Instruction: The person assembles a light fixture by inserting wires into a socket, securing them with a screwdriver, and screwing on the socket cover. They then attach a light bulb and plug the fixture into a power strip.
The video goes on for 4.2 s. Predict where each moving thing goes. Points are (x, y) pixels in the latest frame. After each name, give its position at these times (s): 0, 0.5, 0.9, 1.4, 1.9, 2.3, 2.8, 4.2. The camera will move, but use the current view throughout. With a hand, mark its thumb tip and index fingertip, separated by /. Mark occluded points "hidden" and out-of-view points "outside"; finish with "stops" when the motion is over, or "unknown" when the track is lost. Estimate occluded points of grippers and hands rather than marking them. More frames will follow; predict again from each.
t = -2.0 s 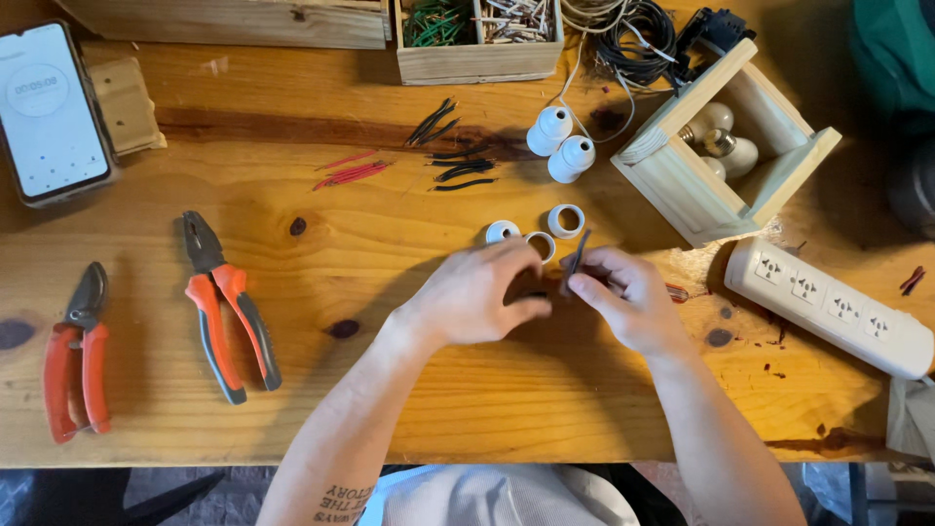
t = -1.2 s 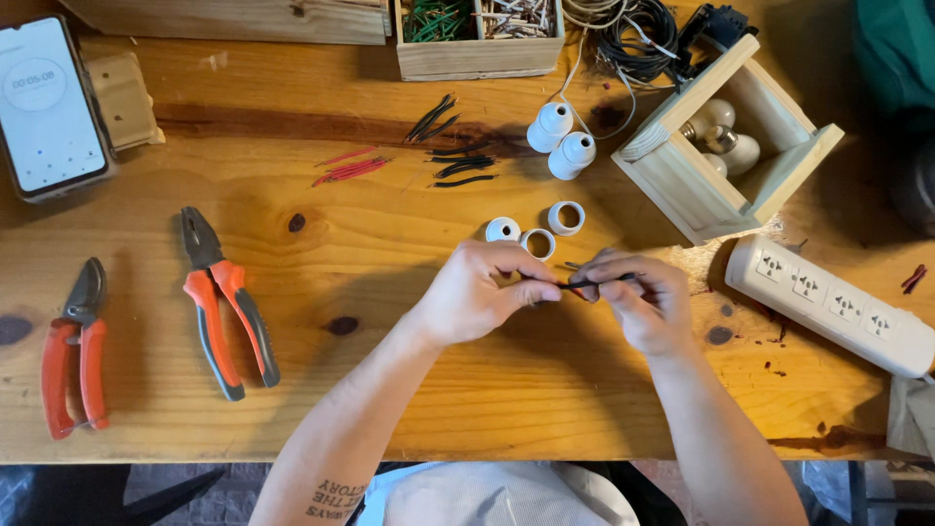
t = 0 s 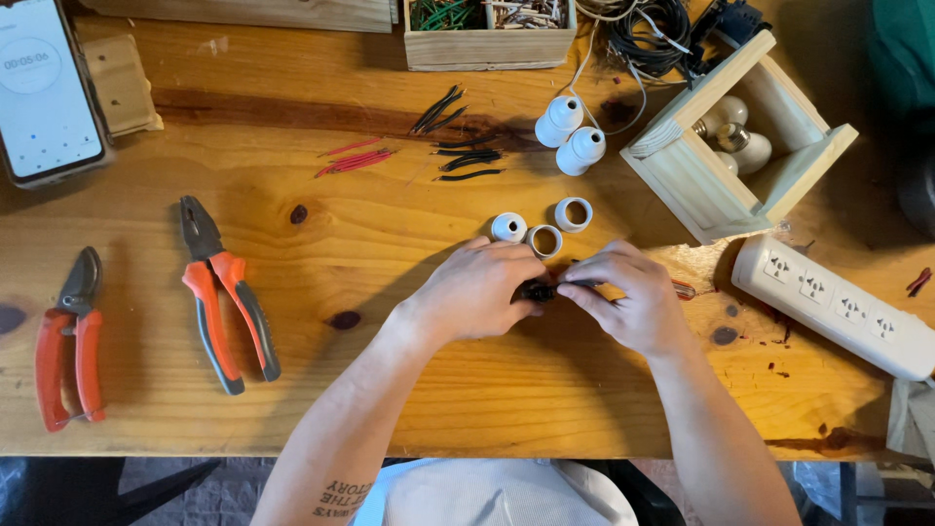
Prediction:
short black wire: (581, 283) (600, 274) (608, 267) (607, 271) (612, 260) (599, 275) (577, 286) hidden
red-handled screwdriver: (682, 289) (682, 289) (682, 289) (682, 289) (682, 289) (682, 289) (682, 289) (638, 280)
left hand: (532, 313)/(540, 285) (541, 308)/(547, 274) (560, 276)/(564, 271) (558, 268)/(565, 270) (559, 271)/(567, 265) (544, 304)/(547, 273) (539, 315)/(541, 280) (547, 313)/(549, 276)
right hand: (559, 286)/(564, 280) (574, 281)/(583, 275) (589, 270)/(600, 269) (591, 278)/(589, 268) (608, 267)/(598, 258) (573, 281)/(577, 269) (556, 289)/(559, 278) (642, 290)/(652, 263)

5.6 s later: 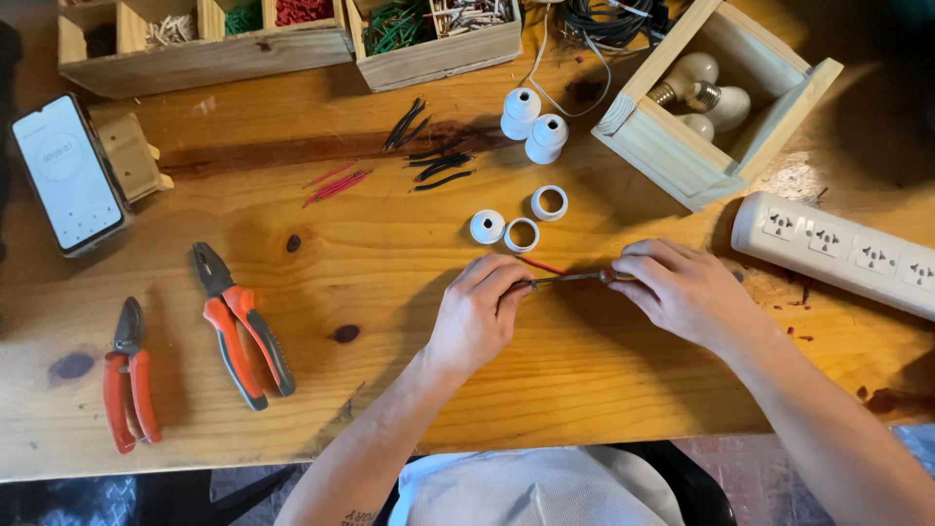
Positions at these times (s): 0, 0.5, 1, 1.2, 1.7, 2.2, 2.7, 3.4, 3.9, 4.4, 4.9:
red-handled screwdriver: (602, 276) (600, 283) (602, 293) (599, 291) (594, 292) (599, 296) (583, 288) (561, 292) (556, 290) (553, 295) (538, 292)
right hand: (616, 280)/(619, 269) (614, 293)/(617, 278) (608, 299)/(610, 291) (606, 305)/(608, 280) (602, 290)/(602, 284) (600, 312)/(601, 273) (599, 290)/(597, 275) (578, 294)/(597, 291) (563, 282)/(587, 309) (574, 287)/(582, 293) (548, 294)/(565, 300)

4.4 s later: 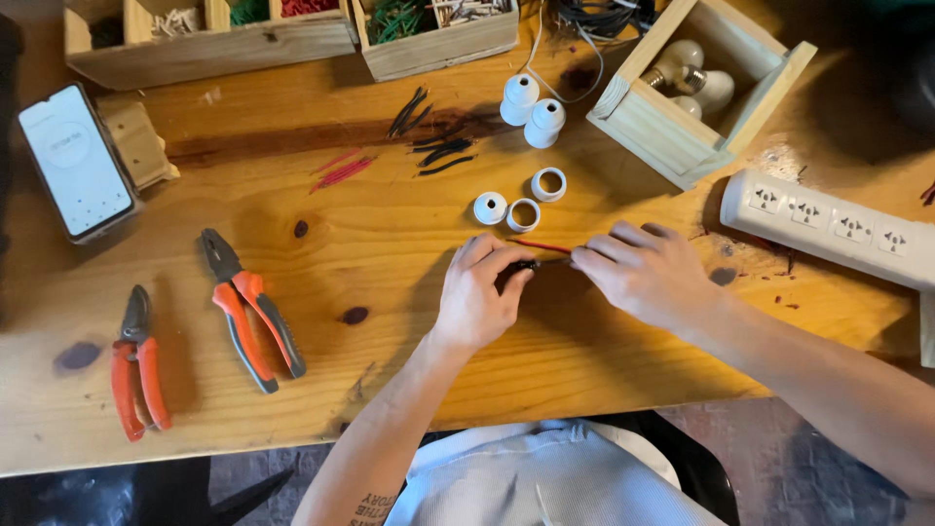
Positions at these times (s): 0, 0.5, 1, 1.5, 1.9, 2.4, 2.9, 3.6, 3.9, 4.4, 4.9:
red-handled screwdriver: (565, 262) (532, 250) (589, 269) (578, 258) (575, 259) (558, 249) (569, 249) (577, 249) (574, 255) (616, 260) (590, 294)
left hand: (530, 272)/(532, 259) (531, 273)/(532, 262) (531, 272)/(533, 259) (532, 269)/(534, 256) (531, 270)/(535, 255) (532, 270)/(534, 259) (532, 270)/(533, 261) (534, 271)/(534, 262) (535, 269)/(536, 259) (531, 288)/(519, 246) (526, 297)/(529, 263)
right hand: (582, 258)/(589, 264) (555, 268)/(571, 274) (593, 280)/(598, 282) (606, 269)/(590, 257) (604, 266)/(587, 264) (587, 263)/(580, 264) (583, 273)/(576, 275) (575, 273)/(594, 294) (574, 271)/(584, 291) (621, 277)/(624, 287) (607, 298)/(596, 290)

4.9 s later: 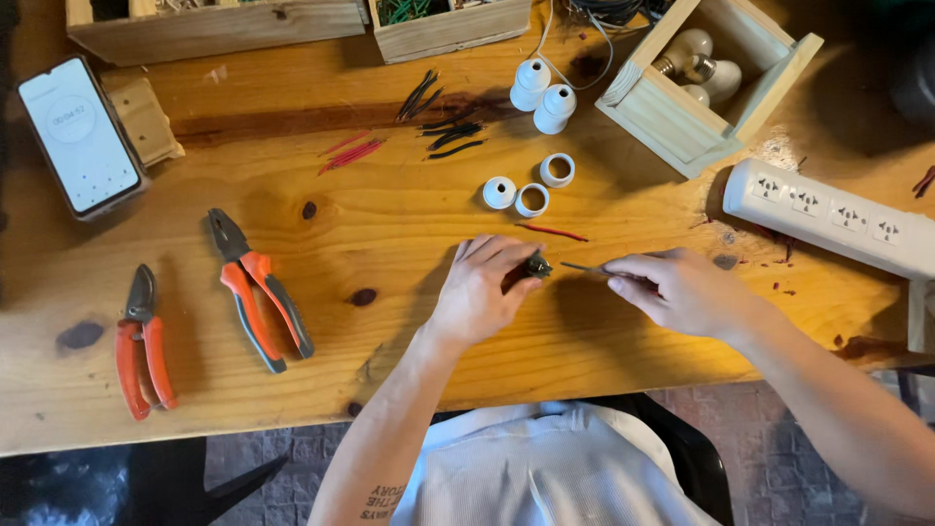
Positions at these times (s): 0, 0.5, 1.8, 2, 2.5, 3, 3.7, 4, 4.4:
red-handled screwdriver: (608, 272) (596, 270) (559, 261) (560, 262) (583, 208) (616, 248) stops
short red wire: (552, 232) (552, 232) (552, 232) (552, 232) (552, 232) (566, 232) (588, 231) (578, 230) (599, 265)
left hand: (533, 282)/(537, 248) (543, 275)/(541, 264) (540, 273)/(539, 261) (539, 275)/(541, 262) (545, 278)/(539, 261) (538, 286)/(539, 256) (539, 288)/(537, 261) (542, 286)/(534, 262) (526, 291)/(526, 266)
right hand: (612, 284)/(600, 277) (607, 277)/(592, 266) (580, 264)/(580, 259) (582, 262)/(580, 258) (600, 214)/(600, 208) (579, 239)/(583, 229) (587, 250)/(582, 252) (578, 251)/(574, 245) (576, 277)/(585, 263)

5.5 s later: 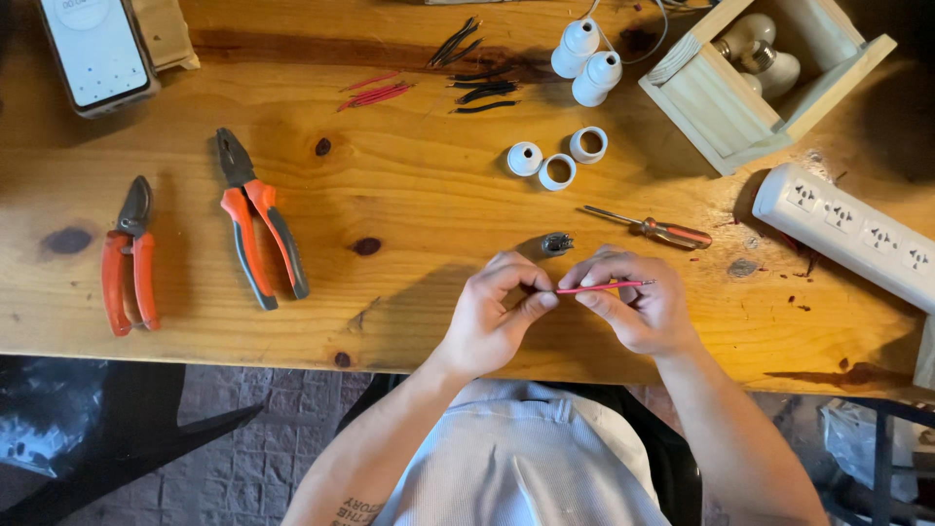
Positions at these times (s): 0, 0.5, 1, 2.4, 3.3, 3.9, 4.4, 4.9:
red-handled screwdriver: (649, 226) (649, 226) (649, 226) (649, 226) (672, 220) (675, 227) (650, 240) (648, 243)
short red wire: (602, 286) (621, 246) (596, 224) (575, 252) stops
left hand: (555, 295)/(549, 293) (541, 275)/(532, 244) (541, 265)/(547, 232) (535, 266)/(549, 234) (571, 255)/(574, 247) stops
right hand: (576, 297)/(585, 289) (597, 259)/(604, 247) (571, 233)/(582, 224) (558, 245)/(569, 246) (661, 238)/(669, 221) (653, 263)/(649, 248) (635, 275)/(638, 260) (630, 271)/(631, 260)

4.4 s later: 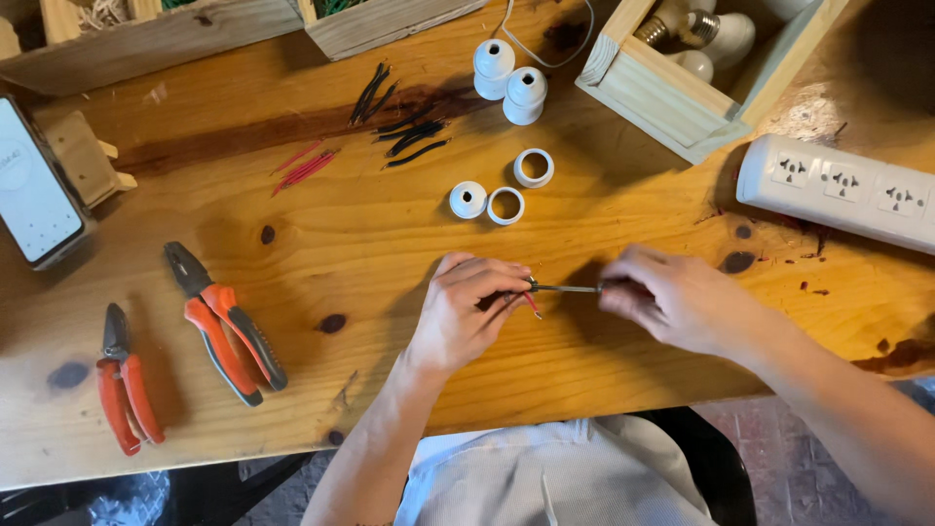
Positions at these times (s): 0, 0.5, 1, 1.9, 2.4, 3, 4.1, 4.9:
red-handled screwdriver: (598, 288) (593, 298) (589, 302) (593, 292) (556, 284) (576, 300) (581, 308) (563, 315)
right hand: (612, 300)/(614, 280) (606, 297)/(606, 283) (606, 291)/(599, 272) (590, 306)/(600, 285) (579, 284)/(588, 271) (569, 292)/(587, 282) (591, 284)/(603, 299) (592, 298)/(579, 293)

